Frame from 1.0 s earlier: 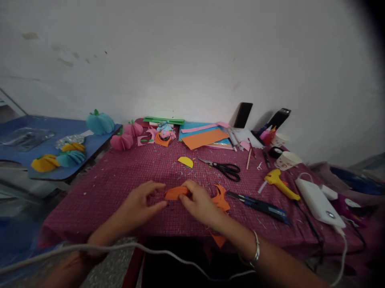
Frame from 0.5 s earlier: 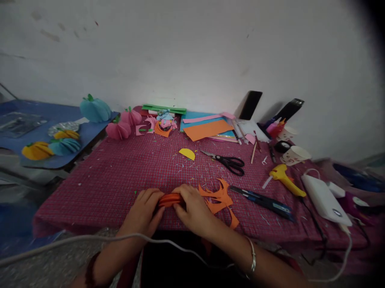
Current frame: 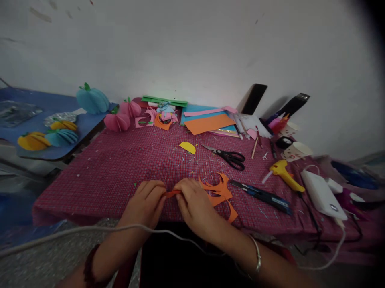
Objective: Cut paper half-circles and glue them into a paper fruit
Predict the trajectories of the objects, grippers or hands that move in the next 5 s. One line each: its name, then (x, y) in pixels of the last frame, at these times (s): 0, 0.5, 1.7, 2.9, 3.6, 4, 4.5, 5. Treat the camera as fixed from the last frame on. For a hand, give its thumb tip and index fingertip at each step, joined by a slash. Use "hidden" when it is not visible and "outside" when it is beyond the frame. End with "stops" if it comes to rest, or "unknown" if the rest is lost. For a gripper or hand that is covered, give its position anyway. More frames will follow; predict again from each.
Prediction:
stack of orange paper half-circles: (172, 194) (171, 193) (206, 191) (234, 205) (179, 185) (176, 187) (184, 187) (217, 198)
left hand: (162, 193)/(167, 195) (163, 195)/(166, 197) (208, 205)/(202, 211) (230, 208)/(234, 201) (174, 188)/(177, 191) (173, 189)/(178, 190) (180, 192)/(181, 195) (213, 181)/(212, 196)
right hand: (177, 193)/(172, 195) (177, 194)/(172, 194) (210, 201)/(208, 198) (241, 214)/(242, 213) (183, 188)/(179, 192) (182, 189)/(177, 193) (189, 193)/(187, 197) (216, 203)/(215, 203)

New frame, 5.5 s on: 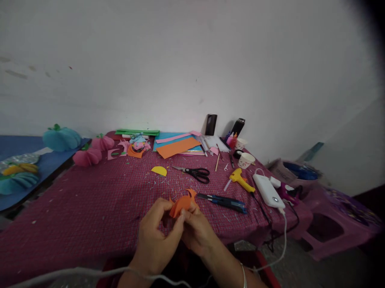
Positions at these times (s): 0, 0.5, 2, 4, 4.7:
stack of orange paper half-circles: (180, 206) (181, 208) (185, 226) (188, 214) (179, 209)
left hand: (179, 215)/(178, 217) (181, 216)/(183, 217) (170, 223)/(180, 222) (183, 210)/(178, 216) (174, 206)/(171, 208)
right hand: (180, 212)/(179, 211) (182, 211)/(190, 212) (197, 225)/(197, 229) (185, 210)/(182, 216) (183, 213)/(189, 219)

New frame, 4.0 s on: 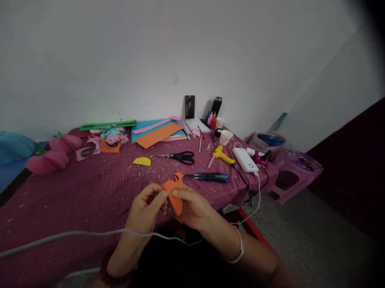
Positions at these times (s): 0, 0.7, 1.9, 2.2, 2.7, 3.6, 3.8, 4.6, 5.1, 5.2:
stack of orange paper half-circles: (174, 195) (163, 193) (144, 202) (152, 194) (168, 191) (167, 195) stops
black-handled scissors: (177, 157) (177, 157) (184, 163) (195, 185) (207, 197) (207, 197) (207, 197) (207, 197) (204, 197) (204, 183)
left hand: (168, 192)/(165, 199) (157, 191)/(156, 193) (145, 190)/(135, 199) (156, 186)/(148, 192) (169, 184)/(165, 184) (169, 187)/(165, 187) (168, 186)/(164, 186) (169, 185)/(162, 191) (169, 185)/(162, 185) (167, 183)/(162, 183)
right hand: (170, 192)/(169, 198) (168, 195)/(175, 199) (183, 171)/(176, 155) (203, 206)/(190, 178) (218, 215)/(204, 187) (225, 205)/(202, 187) (227, 204)/(203, 188) (222, 205)/(203, 191) (217, 201)/(201, 186) (212, 188)/(198, 173)

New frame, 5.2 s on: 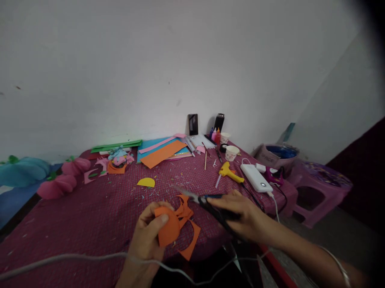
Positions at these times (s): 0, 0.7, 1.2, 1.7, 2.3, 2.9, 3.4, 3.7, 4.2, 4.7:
stack of orange paper half-circles: (167, 226) (163, 211) (160, 217) (146, 224) (132, 231) (126, 219) (133, 207) (147, 202) (179, 182) (178, 181)
black-handled scissors: (211, 208) (188, 172) stops
left hand: (170, 213)/(164, 212) (161, 204)/(157, 202) (158, 210)/(154, 214) (142, 226)/(138, 233) (125, 235)/(124, 246) (123, 222)/(122, 221) (144, 198)/(141, 199) (157, 196)/(153, 197) (187, 184)/(182, 180) (185, 181)/(179, 180)
right hand: (220, 216)/(203, 199) (175, 190)/(174, 194) (159, 220)/(161, 223) (152, 225)/(157, 226) (139, 227)/(139, 232) (127, 228)/(132, 229) (172, 187)/(172, 188) (175, 193)/(174, 192) (186, 191)/(189, 195) (196, 175)/(194, 172)

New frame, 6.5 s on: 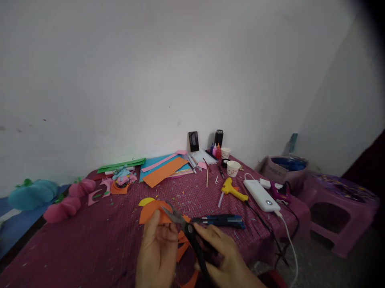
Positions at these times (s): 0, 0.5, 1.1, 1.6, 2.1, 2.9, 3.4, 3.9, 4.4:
stack of orange paper half-circles: (156, 212) (156, 215) (160, 215) (163, 215) (166, 216) (165, 216) (166, 216) (167, 215) (168, 221)
black-handled scissors: (193, 238) (197, 236) (203, 235) (206, 236) (209, 238) (209, 238) (209, 238) (209, 238) (213, 238)
left hand: (163, 213)/(161, 210) (161, 214)/(156, 214) (165, 216)/(161, 212) (167, 216)/(165, 212) (169, 216)/(166, 213) (168, 216)/(165, 213) (169, 215)/(166, 213) (170, 216)/(165, 214) (174, 216)/(169, 213)
right hand: (196, 266)/(192, 225) (206, 258)/(194, 223) (215, 252)/(199, 222) (220, 253)/(202, 224) (220, 258)/(205, 225) (223, 255)/(206, 223) (222, 256)/(206, 223) (221, 256)/(207, 224) (225, 263)/(210, 223)

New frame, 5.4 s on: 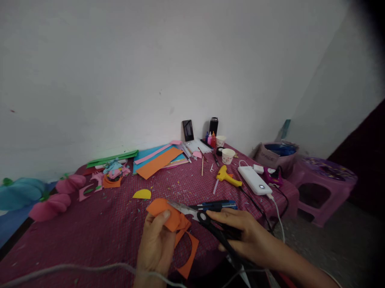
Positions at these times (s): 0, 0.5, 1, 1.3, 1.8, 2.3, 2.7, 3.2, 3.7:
right hand: (218, 244)/(204, 210) (219, 244)/(204, 213) (220, 249)/(205, 212) (221, 251)/(204, 213) (220, 244)/(205, 210) (223, 240)/(206, 209) (224, 239)/(206, 210) (219, 243)/(207, 210) (219, 252)/(204, 214)

